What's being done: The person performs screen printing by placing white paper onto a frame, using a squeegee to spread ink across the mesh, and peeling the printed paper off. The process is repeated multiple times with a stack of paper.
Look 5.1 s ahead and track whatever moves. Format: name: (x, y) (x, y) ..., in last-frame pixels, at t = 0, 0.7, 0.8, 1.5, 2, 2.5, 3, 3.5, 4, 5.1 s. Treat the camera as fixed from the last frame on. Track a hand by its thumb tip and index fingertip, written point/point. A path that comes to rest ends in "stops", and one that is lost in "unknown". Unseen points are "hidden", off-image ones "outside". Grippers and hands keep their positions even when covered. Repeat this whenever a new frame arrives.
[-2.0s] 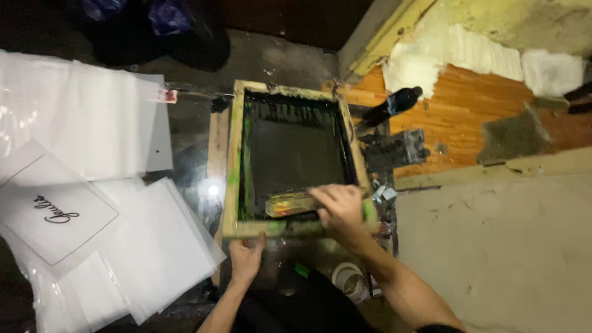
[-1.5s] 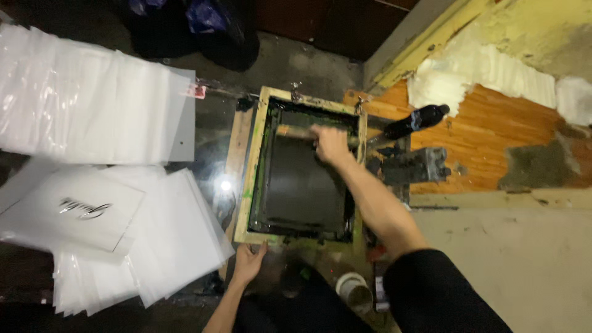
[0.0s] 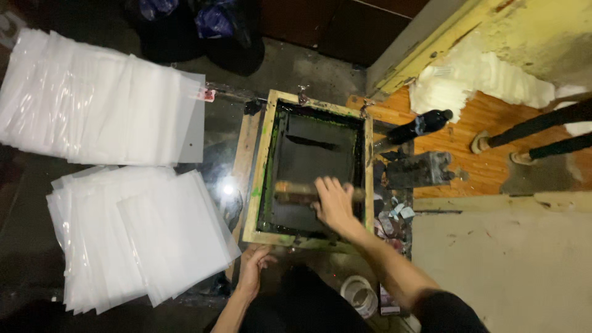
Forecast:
wooden screen printing frame: (311, 172) (366, 112) (365, 103) (388, 89) (369, 97) (368, 97) (333, 155) (310, 176) (311, 170) (331, 155)
wooden squeegee: (317, 194) (404, 69) (406, 61) (420, 49) (414, 69) (417, 73) (352, 177) (321, 132) (317, 207) (355, 172)
translucent white plastic bag: hidden (308, 184) (278, 189) (112, 213) (112, 213) (112, 213) hidden hidden hidden hidden
translucent white plastic bag: (176, 236) (176, 236) (176, 236) (191, 231) (302, 180) (309, 180) (308, 212) stops
left hand: (269, 247)/(270, 247) (264, 202)/(262, 205) (232, 207)/(230, 210) (224, 248)/(223, 230) (322, 206)/(321, 184) (327, 209)/(326, 188) (285, 220)/(274, 206) (266, 243)/(267, 244) (271, 240)/(264, 237) (282, 220)/(282, 202)
right hand: (317, 202)/(319, 182) (407, 103)/(425, 64) (409, 94)/(429, 53) (424, 61)/(458, 32) (410, 80)/(432, 58) (408, 76)/(427, 66) (365, 191)/(366, 172) (318, 145)/(320, 126) (312, 224)/(314, 200) (369, 194)/(370, 167)

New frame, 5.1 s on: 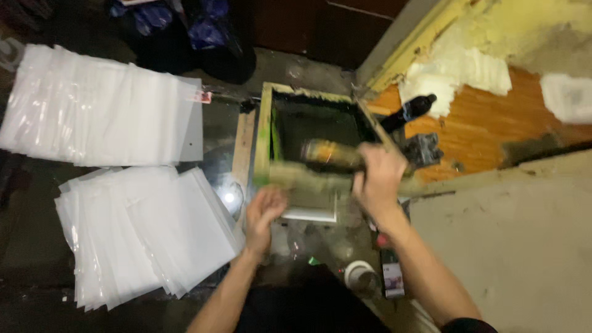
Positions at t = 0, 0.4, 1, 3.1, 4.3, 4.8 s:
wooden screen printing frame: (324, 143) (349, 101) (351, 77) hidden (301, 164) (300, 166)
wooden squeegee: (347, 157) (390, 59) (399, 29) hidden (309, 202) (307, 191)
translucent white plastic bag: (307, 199) (308, 175) (107, 193) (107, 193) hidden hidden
translucent white plastic bag: hidden (184, 235) (184, 235) (302, 178) hidden hidden
left hand: (281, 208)/(281, 192) (277, 197)/(272, 201) (128, 237)/(94, 238) (338, 205)/(334, 182) (261, 233)/(261, 231) (265, 240)/(264, 232)
right hand: (362, 177)/(361, 151) (395, 83)/(401, 56) (406, 46)/(405, 42) unknown

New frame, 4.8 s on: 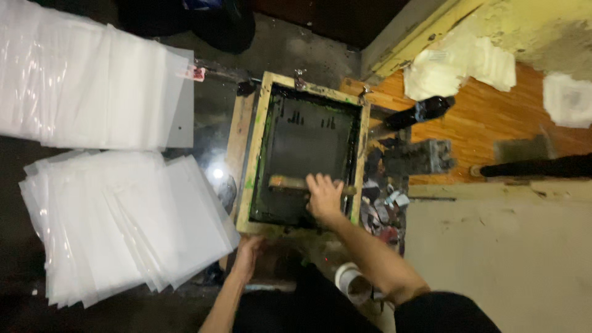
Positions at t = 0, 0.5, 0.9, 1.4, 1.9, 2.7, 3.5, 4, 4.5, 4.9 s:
wooden screen printing frame: (305, 159) (307, 161) (348, 138) (378, 92) (381, 73) (374, 94) (370, 105) (309, 161) (309, 160) (307, 155)
wooden squeegee: (311, 187) (314, 165) (397, 134) (440, 42) (450, 19) (436, 44) (425, 62) (325, 146) (324, 109) (312, 199)
translucent white plastic bag: hidden hidden (313, 191) (293, 181) (89, 240) (89, 240) hidden hidden hidden hidden
left hand: (263, 235)/(262, 225) (265, 237)/(268, 231) (288, 187)/(274, 179) (241, 200)/(237, 206) (154, 229)/(123, 223) (322, 200)/(323, 176) (329, 195)/(324, 170) (274, 230)/(271, 225) (273, 228)/(272, 225) (272, 225)/(266, 231)
right hand: (311, 201)/(310, 178) (316, 176)/(314, 152) (400, 165)/(412, 132) (439, 64)/(479, 26) (456, 31)/(480, 5) (433, 61)/(466, 28) (426, 88)/(454, 62) (333, 155)/(321, 136) (328, 119)/(320, 104) (311, 213)/(309, 186)

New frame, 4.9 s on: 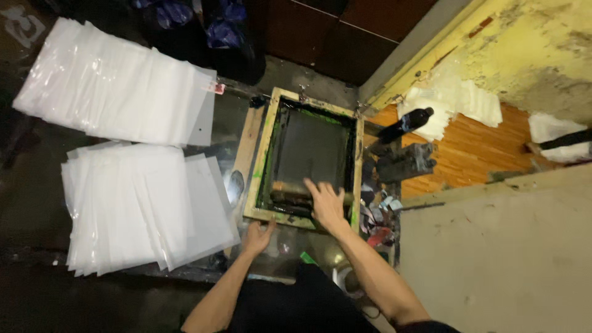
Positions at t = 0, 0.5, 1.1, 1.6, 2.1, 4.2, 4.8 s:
wooden screen printing frame: (307, 159) (308, 161) (305, 166) (340, 134) (359, 96) hidden (308, 163)
wooden squeegee: (311, 196) (311, 204) (316, 125) (375, 127) (399, 54) hidden (324, 146)
translucent white plastic bag: hidden hidden hidden (315, 186) (288, 173) (120, 161) hidden
left hand: (275, 221)/(268, 229) (275, 227)/(273, 227) (271, 235)/(273, 224) (298, 181)/(295, 175) (249, 195)/(247, 199) (327, 195)/(323, 171) (272, 225)/(270, 230)
right hand: (310, 209)/(308, 184) (310, 216)/(312, 194) (315, 141)/(316, 123) (381, 153)/(385, 129) (401, 73)/(419, 46) unknown

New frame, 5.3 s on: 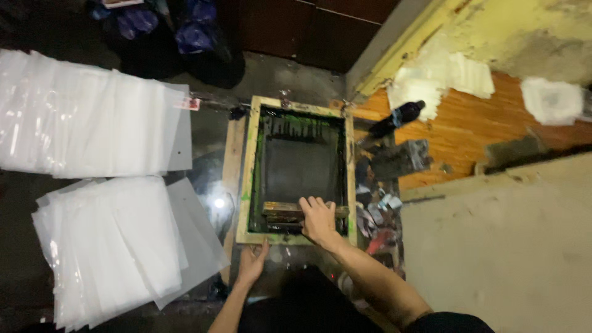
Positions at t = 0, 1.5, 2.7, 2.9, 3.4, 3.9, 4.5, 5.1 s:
wooden screen printing frame: (298, 171) (330, 132) (366, 94) (354, 96) (341, 100) (342, 99) (318, 138) (298, 168)
wooden squeegee: (305, 213) (372, 108) (394, 45) (388, 50) (381, 55) (380, 53) (353, 140) (307, 130)
translucent white plastic bag: (192, 242) (192, 242) (217, 223) (275, 200) (296, 180) (297, 179) (298, 198) hidden
left hand: (267, 240)/(267, 242) (273, 185)/(266, 190) (252, 231)/(246, 212) (301, 216)/(299, 197) (326, 206)/(322, 182) (327, 205)/(323, 181) (280, 209)/(263, 194) (262, 241)/(247, 238)
right hand: (306, 221)/(304, 197) (380, 132)/(386, 103) (399, 60)/(416, 35) (391, 62)/(413, 33) (383, 68)/(404, 38) (382, 70)/(403, 39) (370, 152)/(370, 135) (306, 143)/(306, 125)

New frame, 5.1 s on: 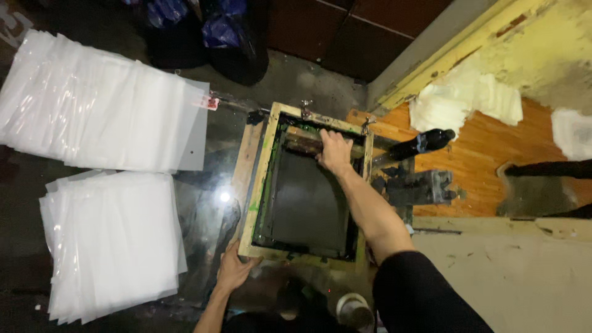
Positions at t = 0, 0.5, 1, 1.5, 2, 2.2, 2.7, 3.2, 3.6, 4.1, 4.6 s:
wooden screen printing frame: (309, 185) (309, 188) (306, 184) (315, 189) (364, 141) (355, 116) (367, 95) (368, 94) (371, 109) (371, 116) (367, 118)
wooden squeegee: (323, 145) (314, 223) (317, 169) (328, 198) (410, 99) (405, 66) (429, 48) (427, 49) (415, 60) (410, 79) (407, 76)
translucent white plastic bag: hidden hidden hidden hidden (307, 196) (289, 197) (125, 145) stops
translucent white plastic bag: hidden hidden hidden hidden hidden hidden hidden (198, 241) (218, 227) (289, 205) (303, 192)
fanned stack of white plastic bags: (113, 245) (113, 245) (113, 245) (113, 245) (113, 245) (113, 245) (113, 245) (149, 241) (138, 242) stops
left hand: (263, 256)/(248, 250) (260, 257)/(241, 256) (257, 257)/(241, 254) (265, 249)/(254, 246) (271, 212)/(265, 214) (251, 212)/(244, 211) (78, 180)/(75, 185) (177, 232)/(139, 231) (235, 246)/(225, 220) (304, 224)/(302, 200) (321, 209)/(316, 185)
right hand: (320, 159)/(322, 140) (310, 236)/(313, 215) (318, 183)/(315, 163) (327, 207)/(330, 189) (415, 136)/(431, 101) (418, 97)/(434, 68) (445, 92)/(442, 78) (445, 64)/(442, 81) (425, 83)/(447, 53) (413, 94)/(438, 67) (407, 96)/(430, 71)

